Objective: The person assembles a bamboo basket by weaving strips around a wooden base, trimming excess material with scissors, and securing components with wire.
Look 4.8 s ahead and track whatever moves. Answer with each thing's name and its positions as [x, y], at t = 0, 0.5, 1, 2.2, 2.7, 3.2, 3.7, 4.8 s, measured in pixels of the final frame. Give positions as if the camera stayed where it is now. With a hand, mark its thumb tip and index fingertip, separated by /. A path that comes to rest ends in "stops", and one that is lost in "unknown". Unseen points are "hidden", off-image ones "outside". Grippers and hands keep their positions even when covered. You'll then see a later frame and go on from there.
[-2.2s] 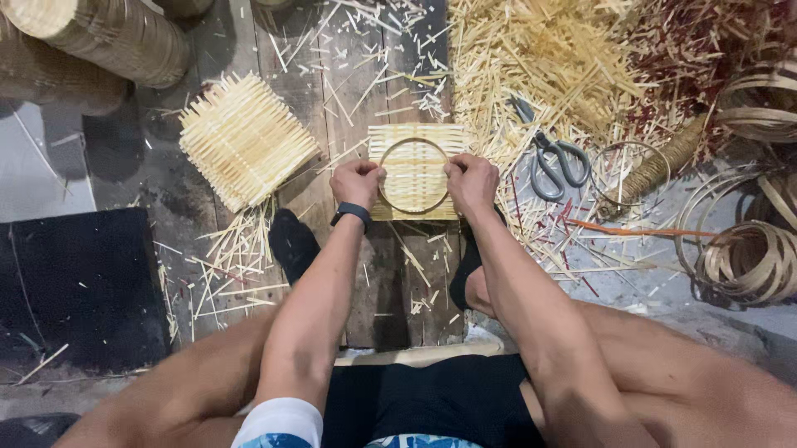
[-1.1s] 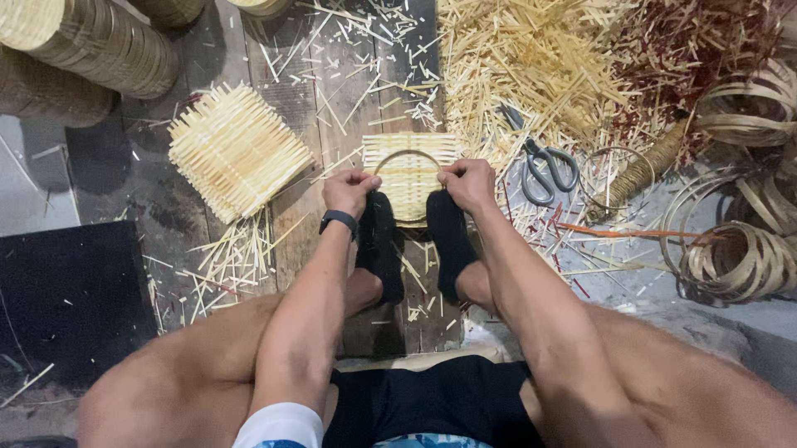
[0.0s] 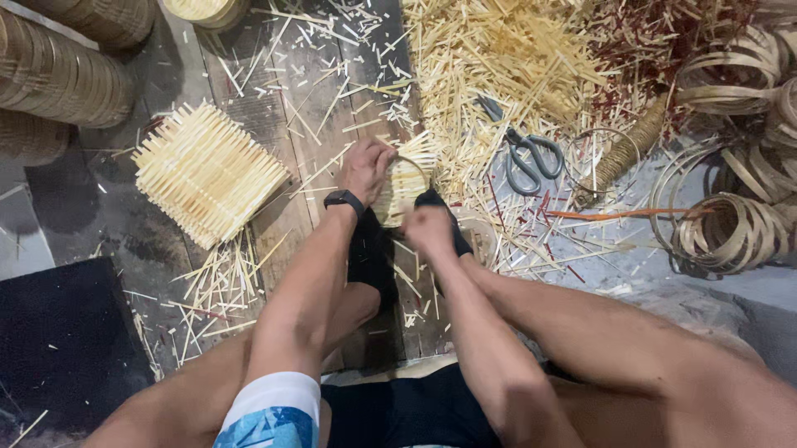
woven bamboo mat: [403, 184] [397, 199] [407, 172] hidden hidden hidden hidden hidden
large gray scissors: [514, 139] [514, 139] [514, 139] [488, 192] [467, 179] [464, 176] [453, 176] [460, 175]
left hand: [392, 152]/[393, 152] [393, 158]/[384, 171] [388, 195]/[385, 171] [417, 207]/[391, 169] [412, 202]/[383, 169] [405, 210]/[400, 167] [420, 197]/[385, 170] [419, 206]/[394, 167]
right hand: [404, 213]/[406, 225] [416, 175]/[421, 185] [593, 135]/[617, 122] [481, 210]/[496, 192] [484, 195]/[499, 182] [479, 190]/[496, 175] [464, 194]/[486, 173] [480, 179]/[493, 172]

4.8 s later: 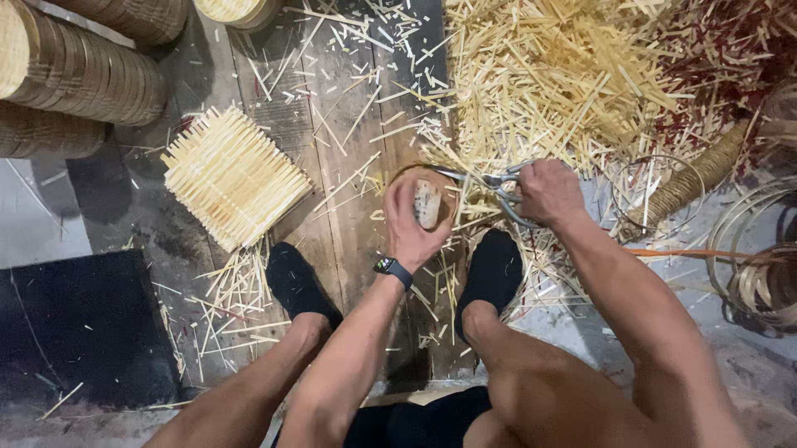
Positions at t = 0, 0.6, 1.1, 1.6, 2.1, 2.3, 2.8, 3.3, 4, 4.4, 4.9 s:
thin bamboo ring: [421, 200] [422, 204] [420, 205] [424, 210] [426, 208] [428, 210] [429, 214] [434, 218] [428, 215] stops
round wooden mold with block handle: [425, 203] [427, 206] [424, 209] [428, 212] [427, 211] [429, 213] [431, 216] [436, 225] [428, 218] [429, 209] [428, 210]
large gray scissors: [491, 182] [484, 184] [476, 184] [475, 188] [504, 184] [493, 199] [547, 168] stops
left hand: [439, 218]/[415, 176] [427, 224]/[429, 184] [444, 221]/[439, 193] [439, 237]/[446, 211] [447, 230]/[445, 204] [452, 227]/[446, 203] [435, 206]/[416, 184] [438, 182]/[432, 179] [401, 207]/[396, 203] [394, 207]/[394, 201] [401, 222]/[409, 222]
right hand: [512, 187]/[528, 180] [504, 196]/[527, 180] [492, 198]/[520, 179] [490, 204]/[514, 179] [511, 205]/[534, 187] [507, 220]/[529, 199] [544, 197]/[574, 183] [459, 210]/[464, 212] [459, 216]/[460, 215] [462, 215]/[462, 215] [452, 226]/[455, 224]

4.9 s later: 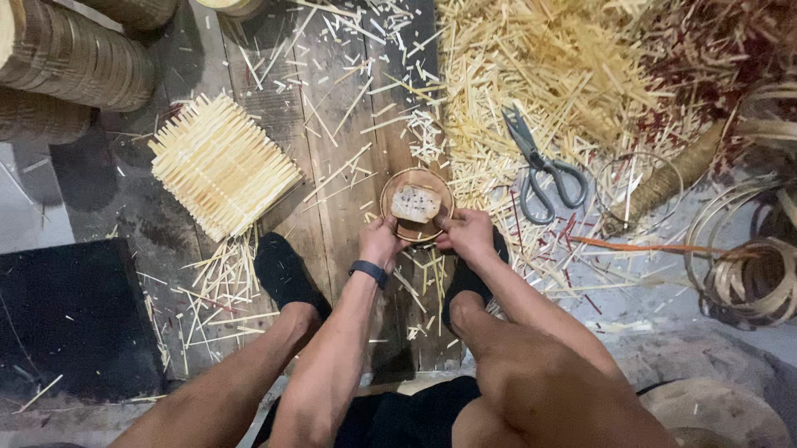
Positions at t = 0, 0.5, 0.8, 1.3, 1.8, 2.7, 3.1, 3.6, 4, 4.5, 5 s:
woven bamboo mat: hidden hidden [399, 205] [394, 209] outside stops
thin bamboo ring: [417, 205] [418, 199] [400, 204] [396, 206] hidden hidden hidden hidden hidden hidden hidden
round wooden mold with block handle: [417, 204] [431, 200] [461, 203] [478, 222] [484, 219] [404, 198] [403, 193] stops
woven bamboo mat: [224, 165] [224, 165] [224, 165] [224, 165] [224, 165] [224, 165] [220, 158] [230, 153] [232, 153] [265, 129] [203, 144]
left hand: [390, 216]/[398, 216] [401, 188]/[406, 175] [365, 174]/[375, 186] [359, 207]/[355, 201] [310, 103]/[308, 101] [272, 197]/[238, 163] [258, 190]/[239, 175] [211, 192]/[207, 196] [220, 191]/[216, 200] [213, 161]/[206, 163] [166, 166]/[157, 173]
right hand: [441, 219]/[444, 217] [422, 213]/[442, 195] [467, 198]/[467, 190] [485, 224]/[483, 220] [492, 219]/[489, 215] [427, 196]/[426, 191] [437, 197]/[433, 194] [448, 205]/[443, 208] [447, 208]/[442, 210] [468, 191]/[457, 194] [478, 197]/[467, 200]

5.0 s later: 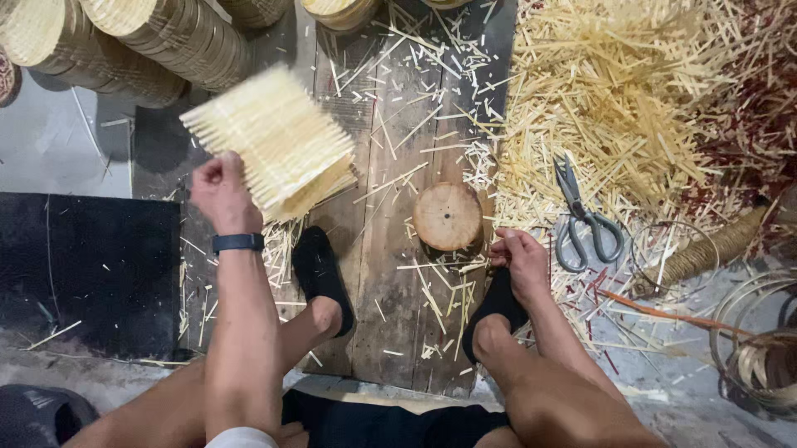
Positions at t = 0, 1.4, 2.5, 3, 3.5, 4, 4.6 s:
woven bamboo mat: [269, 137] [439, 217] [455, 243] stops
thin bamboo ring: hidden hidden [527, 375] [497, 309] [473, 280] [462, 223] [449, 215]
left hand: [234, 150]/[222, 155] [414, 222]/[391, 200] [482, 235]/[486, 303] [460, 223]/[477, 261] [448, 218]/[434, 239] [420, 194]/[417, 201] [419, 209]/[410, 201]
right hand: [510, 232]/[498, 234] [598, 240]/[609, 235] [502, 348]/[487, 324] [477, 269]/[489, 241] [514, 236]/[513, 263] [505, 223]/[509, 220] [487, 213]/[493, 206]

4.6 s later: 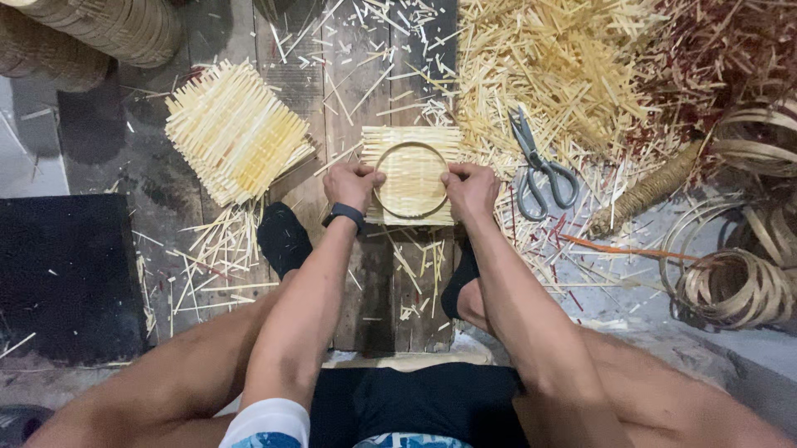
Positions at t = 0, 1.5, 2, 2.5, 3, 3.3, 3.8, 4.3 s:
large gray scissors: [534, 161] [534, 161] [534, 161] [534, 161] [534, 161] [534, 161] [526, 189] [516, 196]
woven bamboo mat: [411, 175] [411, 175] [429, 180] [425, 178] [431, 166] [443, 209] hidden hidden
thin bamboo ring: [411, 180] [413, 187] [422, 187] [420, 186] [418, 165] [414, 171] [407, 180] [416, 176]
left hand: [380, 177]/[371, 170] [382, 172]/[373, 171] [418, 150]/[421, 149] [419, 142]/[413, 147] [419, 154]/[415, 128] [402, 218]/[415, 208] [424, 188]/[400, 145] [430, 195]/[409, 154]
right hand: [447, 174]/[452, 167] [445, 176]/[454, 172] [409, 219]/[411, 235] [443, 160]/[450, 181] [570, 126]/[581, 130] [577, 215]/[589, 206] [524, 220]/[535, 207] [478, 210]/[480, 219]

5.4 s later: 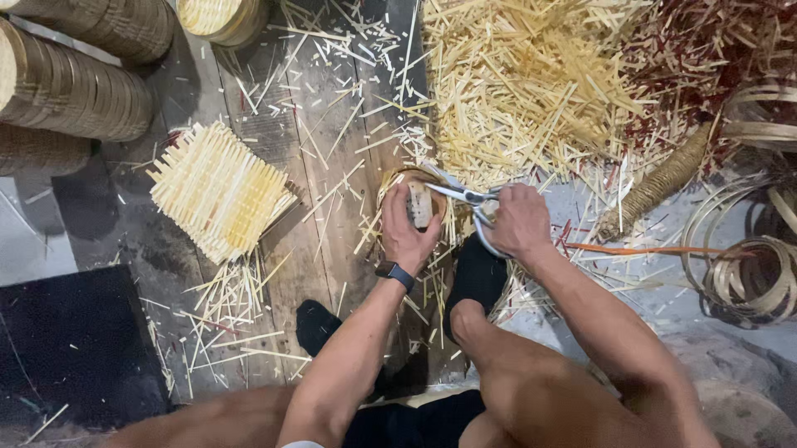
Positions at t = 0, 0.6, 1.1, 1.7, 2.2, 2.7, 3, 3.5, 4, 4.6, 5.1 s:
round wooden mold with block handle: [416, 205] [420, 207] [432, 206] [432, 211] [430, 204] [426, 210] [424, 212] [427, 212] [424, 212] [430, 215] [430, 221]
large gray scissors: [473, 198] [481, 195] [485, 190] [475, 193] [476, 192] [477, 196] [470, 195] [476, 190] [475, 192] [478, 192] [541, 166]
thin bamboo ring: [412, 205] [415, 210] [428, 207] [430, 209] [430, 202] [425, 210] [424, 212] [427, 213] [423, 213] [428, 214] [430, 220]
left hand: [435, 215]/[400, 185] [421, 226]/[418, 188] [444, 222]/[432, 189] [439, 235]/[445, 207] [438, 220]/[423, 182] [426, 224]/[421, 188] [420, 225]/[438, 188] [437, 238]/[449, 201] [432, 240]/[444, 204] [425, 245]/[447, 217] [399, 185]/[398, 189]
right hand: [482, 216]/[505, 201] [502, 207]/[512, 194] [509, 209]/[521, 195] [489, 210]/[514, 192] [498, 213]/[509, 196] [504, 203]/[514, 197] [504, 206]/[513, 193] [501, 199]/[513, 186] [500, 202]/[514, 190] [495, 200]/[515, 195] [506, 206]/[508, 199]

